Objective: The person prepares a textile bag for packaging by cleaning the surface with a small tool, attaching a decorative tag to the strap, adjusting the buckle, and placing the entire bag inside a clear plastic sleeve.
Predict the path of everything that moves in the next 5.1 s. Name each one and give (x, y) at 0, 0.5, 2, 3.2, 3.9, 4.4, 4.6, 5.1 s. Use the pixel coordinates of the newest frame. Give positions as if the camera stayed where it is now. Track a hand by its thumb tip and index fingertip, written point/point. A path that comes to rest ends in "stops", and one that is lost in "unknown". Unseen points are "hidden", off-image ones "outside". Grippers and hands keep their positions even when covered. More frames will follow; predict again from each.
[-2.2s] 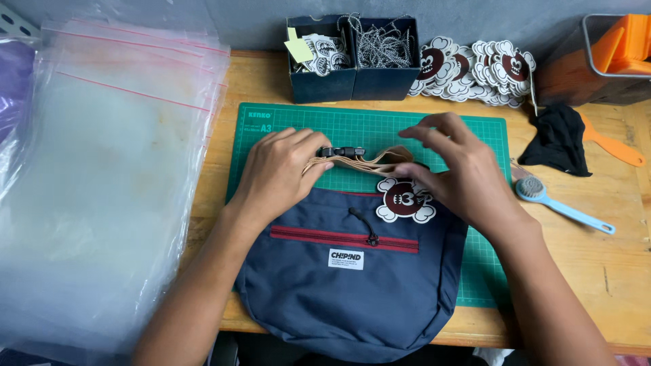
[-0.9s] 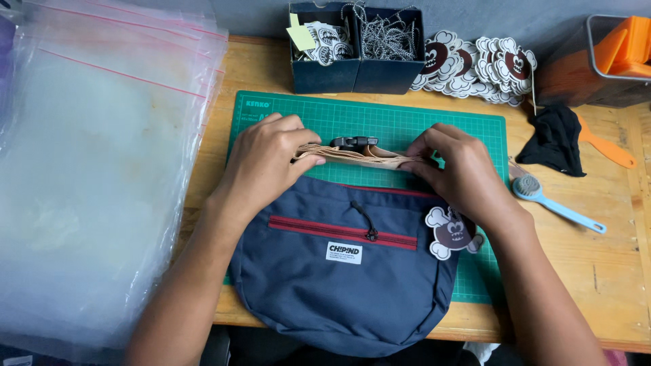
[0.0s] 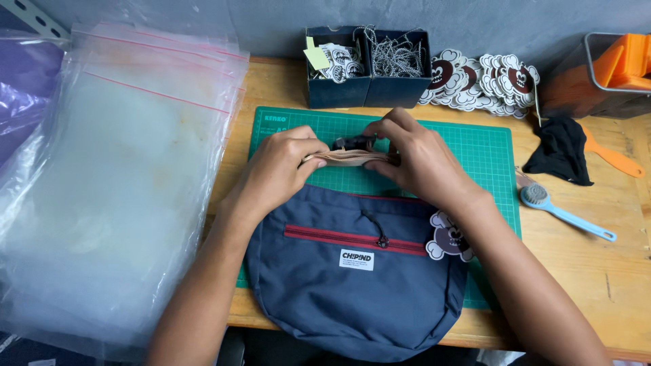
navy fabric bag with red zipper: (356, 268) (356, 268) (371, 267) (355, 217) (353, 221) (360, 222) stops
skull and crossbones hang tag: (451, 237) (451, 237) (451, 237) (451, 237) (451, 237) (491, 173) (511, 142) (481, 146)
left hand: (320, 161)/(324, 163) (322, 167)/(317, 162) (374, 185)/(368, 183) (323, 143)/(306, 143) (368, 174)/(359, 132) (372, 171)/(369, 162) (373, 166)/(369, 167) (371, 167)/(367, 168)
right hand: (373, 170)/(368, 135) (373, 166)/(370, 150) (389, 214)/(399, 228) (384, 145)/(391, 143) (358, 164)/(359, 129) (453, 130)/(445, 117) (497, 114)/(478, 99) (476, 154)/(454, 121)

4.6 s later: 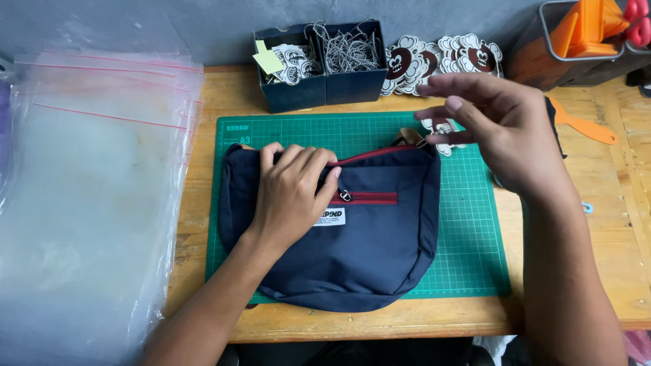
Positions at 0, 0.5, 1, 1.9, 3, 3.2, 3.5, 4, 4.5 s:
skull and crossbones hang tag: (441, 134) (432, 135) (465, 140) (422, 158) stops
left hand: (336, 166)/(332, 167) (335, 167)/(331, 168) (334, 168)/(330, 169) (336, 165)/(332, 170) (335, 165)/(327, 161) (339, 171)/(328, 147) (335, 161)/(324, 132) (346, 232)/(344, 178) (352, 220)/(337, 161)
right hand: (450, 99)/(430, 86) (444, 140)/(419, 109) (484, 116)/(476, 104) (430, 125)/(425, 116) (385, 163)/(382, 151) (378, 166)/(362, 135) (371, 155)/(376, 121) (341, 218)/(347, 171) (342, 199)/(344, 152)

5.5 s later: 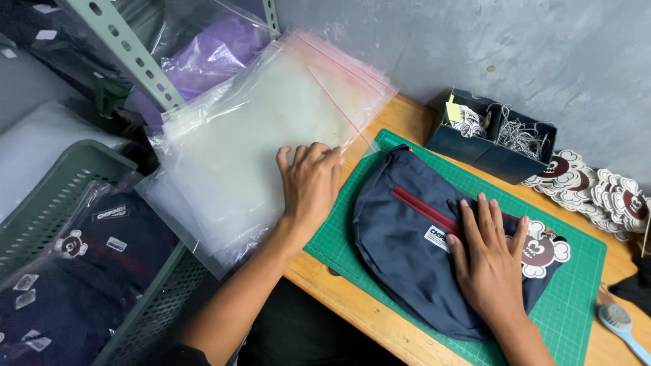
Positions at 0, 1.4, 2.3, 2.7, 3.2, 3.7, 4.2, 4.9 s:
navy fabric bag with red zipper: (448, 242) (448, 242) (448, 242) (448, 242) (448, 242) (446, 250) (500, 309) (471, 288)
clear plastic zip sleeve: (259, 163) (442, 195) (439, 184) (462, 174) (441, 147) (353, 75) (419, 125) (442, 168)
left hand: (338, 160)/(343, 156) (489, 239)/(476, 235) (476, 265)/(504, 212) (474, 222)/(491, 227) (458, 186)/(480, 133) (349, 128)/(338, 66) (415, 192)/(457, 171) (378, 229)/(453, 228)
right hand: (450, 240)/(463, 204) (493, 233)/(479, 235) (480, 234)/(482, 231) (493, 230)/(493, 233) (533, 210)/(470, 195) (441, 195)/(453, 192) (505, 251)/(490, 245) (476, 221)/(457, 189)

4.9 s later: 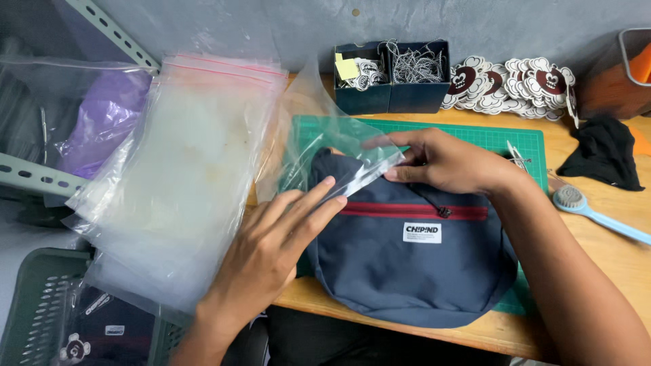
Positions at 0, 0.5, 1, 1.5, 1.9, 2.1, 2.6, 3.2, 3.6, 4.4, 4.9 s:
navy fabric bag with red zipper: (409, 239) (392, 205) (385, 212) (374, 202) (377, 205) (350, 189) (356, 186) (348, 178) (346, 182) (345, 182) (353, 193)
clear plastic zip sleeve: (320, 142) (318, 152) (312, 154) (317, 154) (315, 154) (310, 153) (311, 155) (323, 152) (319, 163) (325, 158) (322, 166)
left hand: (284, 229)/(343, 199) (302, 234)/(300, 230) (298, 231)/(300, 225) (346, 255)/(327, 225) (387, 292)/(318, 221) (352, 265)/(310, 226) (361, 274)/(310, 224) (345, 260)/(330, 239) (324, 261)/(315, 244) (326, 253)/(323, 234) (335, 263)/(337, 249)
right hand: (385, 175)/(358, 151) (383, 138)/(385, 136) (380, 194)/(367, 112) (377, 174)/(369, 136) (404, 195)/(372, 150) (372, 175)/(352, 135) (418, 220)/(388, 151) (393, 169)/(395, 154) (376, 185)/(382, 145) (394, 177)/(391, 157) (413, 172)/(398, 166)

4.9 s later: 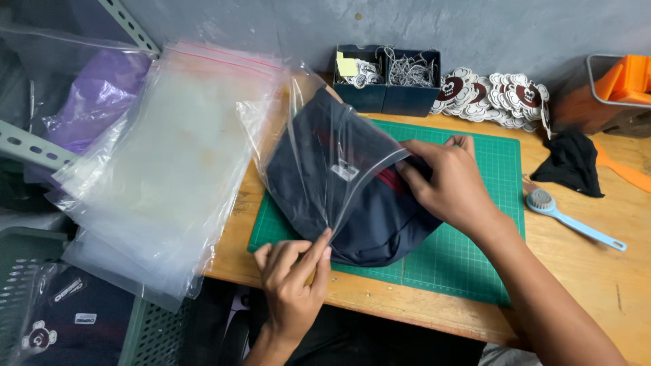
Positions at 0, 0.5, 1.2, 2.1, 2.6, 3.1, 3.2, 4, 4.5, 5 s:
navy fabric bag with red zipper: (346, 183) (342, 185) (339, 182) (330, 171) (337, 171) (346, 168) (344, 166) (338, 164) (334, 160) (333, 160)
clear plastic zip sleeve: (320, 153) (324, 166) (329, 170) (325, 167) (333, 170) (335, 162) (333, 161) (329, 159) (333, 157) (333, 163)
skull and crossbones hang tag: (439, 158) (439, 158) (439, 158) (439, 158) (460, 182) (511, 126) (506, 116) (434, 160) (435, 148) (434, 150)
left hand: (326, 246)/(329, 231) (346, 258)/(351, 245) (348, 255)/(357, 247) (347, 251)/(355, 244) (409, 215)/(420, 164) (417, 169)/(422, 153) (419, 159)/(422, 147) (411, 154)/(415, 151) (421, 149)/(423, 145) (425, 170)/(423, 132)
right hand: (404, 166)/(391, 160) (396, 175)/(412, 173) (393, 172)/(420, 178) (408, 214)/(411, 157) (438, 206)/(420, 153) (456, 162)/(459, 148) (448, 170)/(452, 168) (433, 191)/(433, 178) (401, 186)/(407, 181) (414, 165)/(404, 155)

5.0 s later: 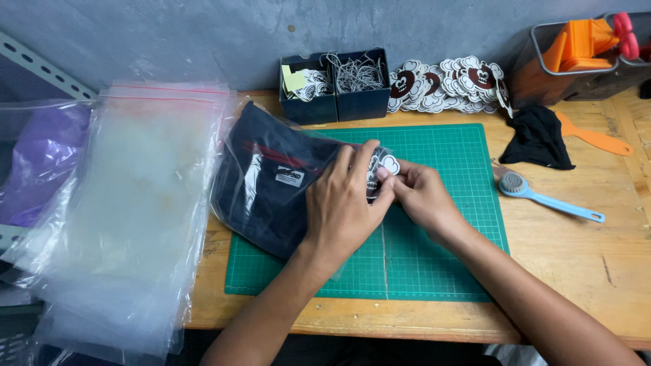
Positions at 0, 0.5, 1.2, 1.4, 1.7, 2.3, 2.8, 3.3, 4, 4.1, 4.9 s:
navy fabric bag with red zipper: (293, 185) (293, 175) (303, 186) (306, 188) (306, 188) (312, 196) (317, 201) (330, 204) (327, 206) stops
clear plastic zip sleeve: (293, 188) (294, 181) (310, 194) (311, 194) (312, 194) (314, 203) (324, 206) (340, 206) (335, 208) stops
skull and crossbones hang tag: (378, 173) (374, 160) (374, 164) (380, 164) (372, 166) (386, 163) stops
left hand: (387, 180)/(375, 142) (387, 167)/(399, 146) (410, 208)/(430, 156) (402, 203)/(420, 159) (407, 208)/(436, 170) (314, 165)/(292, 131) (285, 154)/(259, 121) (293, 162)/(256, 132) (314, 176)/(288, 138) (316, 168)/(291, 138) (317, 163)/(308, 125)
right hand: (379, 171)/(368, 162) (385, 172)/(376, 169) (391, 184)/(396, 190) (400, 167)/(400, 198) (397, 175)/(403, 192) (404, 160)/(407, 157) (416, 165)/(400, 139) (418, 152)/(417, 135) (411, 146)/(414, 138) (399, 111)/(400, 102) (323, 80)/(317, 77)

